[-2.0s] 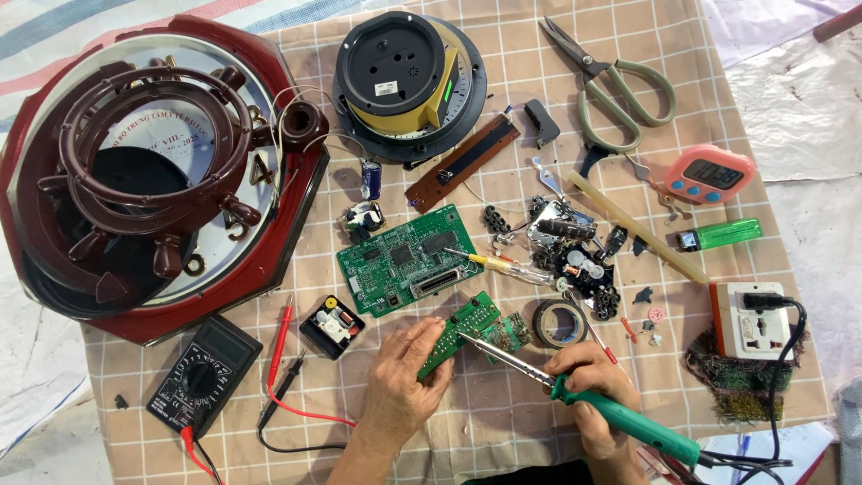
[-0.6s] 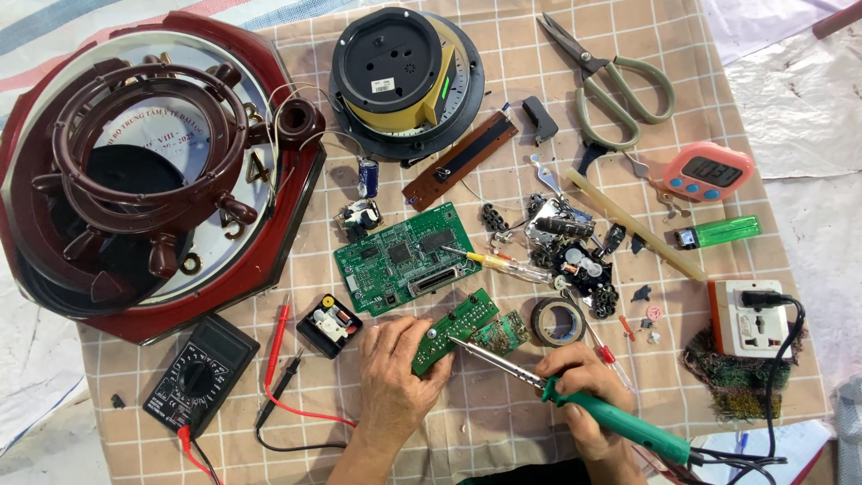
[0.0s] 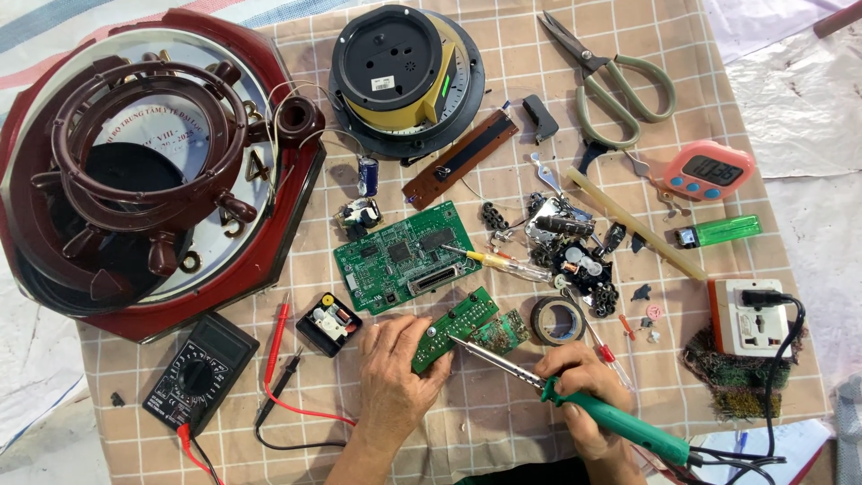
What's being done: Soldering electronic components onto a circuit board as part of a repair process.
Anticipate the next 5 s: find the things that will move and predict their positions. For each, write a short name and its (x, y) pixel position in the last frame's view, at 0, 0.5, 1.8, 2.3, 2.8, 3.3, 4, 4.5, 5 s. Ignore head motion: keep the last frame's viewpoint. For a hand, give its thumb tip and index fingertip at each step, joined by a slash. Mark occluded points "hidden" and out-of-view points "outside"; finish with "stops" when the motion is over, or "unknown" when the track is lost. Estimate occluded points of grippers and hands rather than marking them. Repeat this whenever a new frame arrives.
right hand: (568, 403)/(559, 395) (567, 404)/(558, 396) (554, 409)/(544, 400) (555, 410)/(545, 401) (552, 409)/(540, 399) (550, 406)/(541, 397) (556, 403)/(548, 397) (562, 399)/(553, 394) (564, 398)/(555, 391)

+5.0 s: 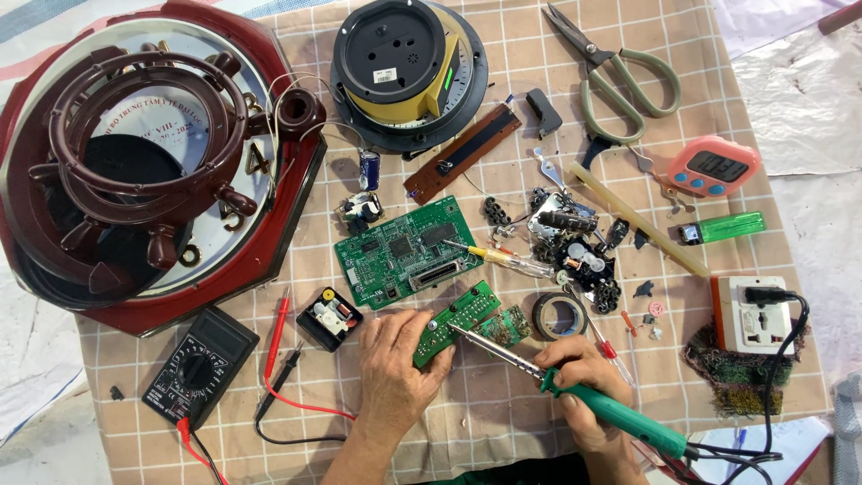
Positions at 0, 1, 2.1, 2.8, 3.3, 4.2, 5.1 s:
green-handled soldering iron: (568, 388) (569, 388) (577, 387) (585, 391) (585, 392) (583, 386) (596, 382)
right hand: (566, 394)/(557, 387) (564, 391)/(558, 387) (575, 392)/(566, 385) (582, 395)/(576, 390) (584, 395)/(576, 387) (581, 389)/(575, 381) (597, 384)/(592, 378)

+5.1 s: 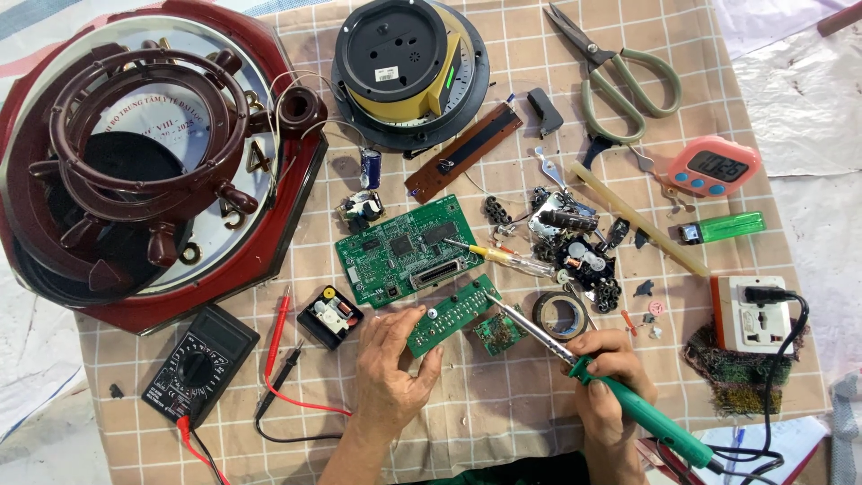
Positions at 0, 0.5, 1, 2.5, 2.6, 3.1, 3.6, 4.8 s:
green-handled soldering iron: (597, 380) (593, 387) (585, 388) (576, 393) (574, 392) (572, 391) (565, 395) (556, 398)
left hand: (436, 344)/(421, 310) (447, 350)/(418, 310) (451, 350)/(423, 311) (415, 339)/(415, 318) (415, 339)/(418, 316) (425, 352)/(426, 325) (427, 352)/(427, 326) (424, 344)/(430, 325)
right hand: (598, 381)/(593, 375) (593, 390)/(587, 384) (585, 390)/(578, 384) (572, 397)/(564, 392) (571, 398)/(564, 393) (570, 395)/(564, 388) (564, 403)/(556, 393) (555, 405)/(547, 399)

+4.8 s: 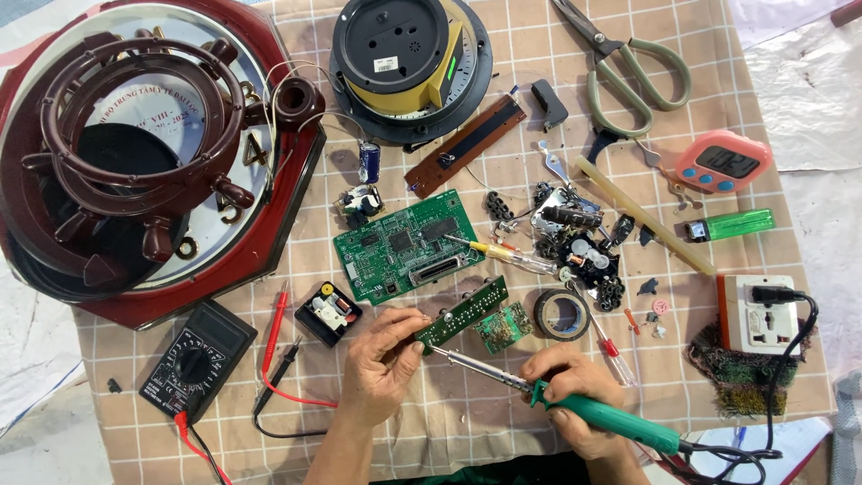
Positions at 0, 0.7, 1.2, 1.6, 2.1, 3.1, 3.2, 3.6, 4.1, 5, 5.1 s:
green-handled soldering iron: (556, 400) (559, 397) (558, 399) (565, 393) (561, 397) (567, 385) (567, 385) (573, 387) (576, 390) (571, 385) (570, 385)
right hand: (554, 407)/(546, 401) (558, 404)/(550, 398) (557, 406)/(549, 399) (560, 399)/(553, 393) (558, 404)/(549, 397) (564, 391)/(559, 382) (565, 391)/(559, 383) (572, 394)/(565, 386) (575, 397)/(569, 387) (570, 393)/(567, 382) (568, 393)/(564, 382)

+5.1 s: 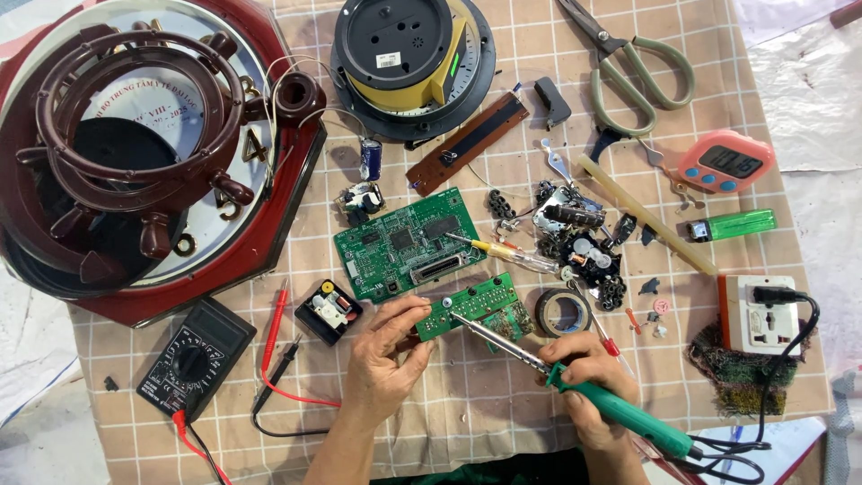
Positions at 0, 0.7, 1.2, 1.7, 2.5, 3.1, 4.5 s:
green-handled soldering iron: (572, 384) (581, 388) (580, 386) (580, 387) (584, 388) (591, 390) (595, 393)
right hand: (571, 393)/(567, 381) (579, 394)/(574, 384) (579, 394)/(571, 381) (579, 393)/(572, 384) (583, 395)/(576, 386) (591, 395)/(585, 388) (593, 395)/(588, 390)

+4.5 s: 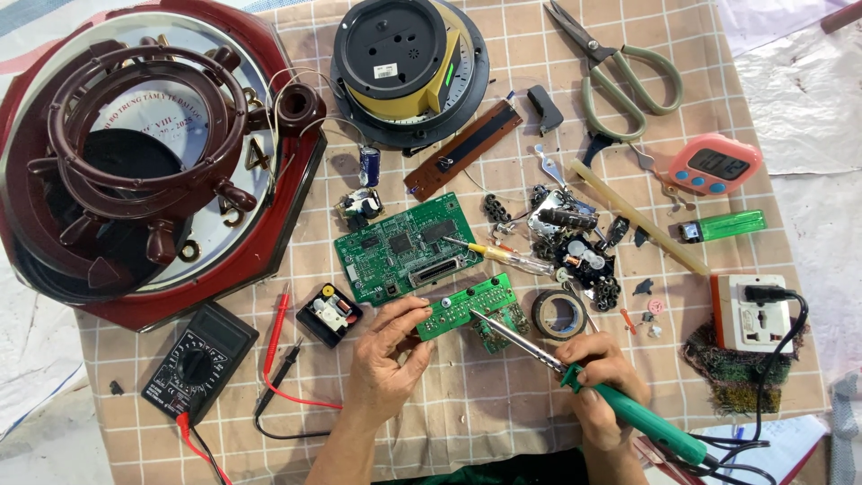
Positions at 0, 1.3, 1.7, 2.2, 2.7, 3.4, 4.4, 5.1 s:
narrow green circuit board: (465, 306) (466, 306) (466, 305) (465, 306) (462, 303) (459, 305) (448, 326) (450, 319)
green-handled soldering iron: (589, 388) (588, 391) (584, 387) (591, 385) (598, 381) (587, 379) (571, 405) (594, 399)
left hand: (429, 342)/(431, 314) (430, 342)/(432, 313) (430, 341)/(432, 314) (429, 342)/(430, 313) (426, 339)/(429, 311) (426, 343)/(427, 314) (429, 359)/(419, 322) (425, 357)/(424, 321)
right hand: (586, 390)/(582, 386) (587, 396)/(581, 391) (580, 394)/(575, 387) (589, 390)/(586, 384) (596, 384)/(592, 378) (588, 380)/(582, 368) (565, 397)/(557, 383) (582, 385)/(584, 385)

